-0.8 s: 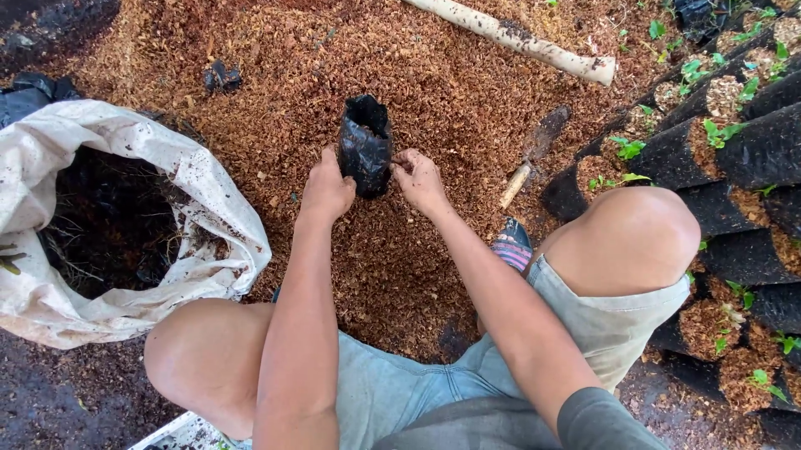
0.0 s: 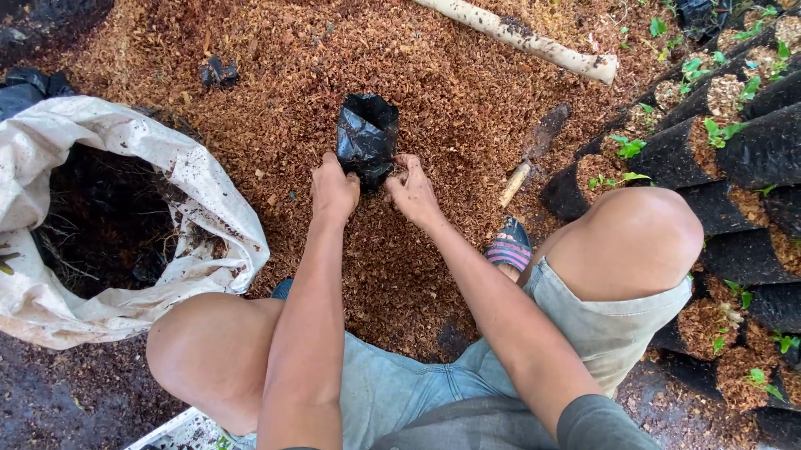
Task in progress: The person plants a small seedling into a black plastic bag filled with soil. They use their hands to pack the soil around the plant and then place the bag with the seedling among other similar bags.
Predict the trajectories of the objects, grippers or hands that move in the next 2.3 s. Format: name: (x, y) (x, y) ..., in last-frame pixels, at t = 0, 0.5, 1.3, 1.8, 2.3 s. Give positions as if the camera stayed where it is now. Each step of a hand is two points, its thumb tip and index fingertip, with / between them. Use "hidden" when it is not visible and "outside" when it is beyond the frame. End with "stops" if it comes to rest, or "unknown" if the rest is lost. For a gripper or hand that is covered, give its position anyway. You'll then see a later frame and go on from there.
left hand: (351, 176)/(336, 165) (360, 178)/(359, 166) (362, 182)/(341, 162) (359, 186)/(331, 170) (353, 183)/(346, 180)
right hand: (392, 180)/(396, 163) (388, 180)/(403, 158) (400, 179)/(411, 146) stops

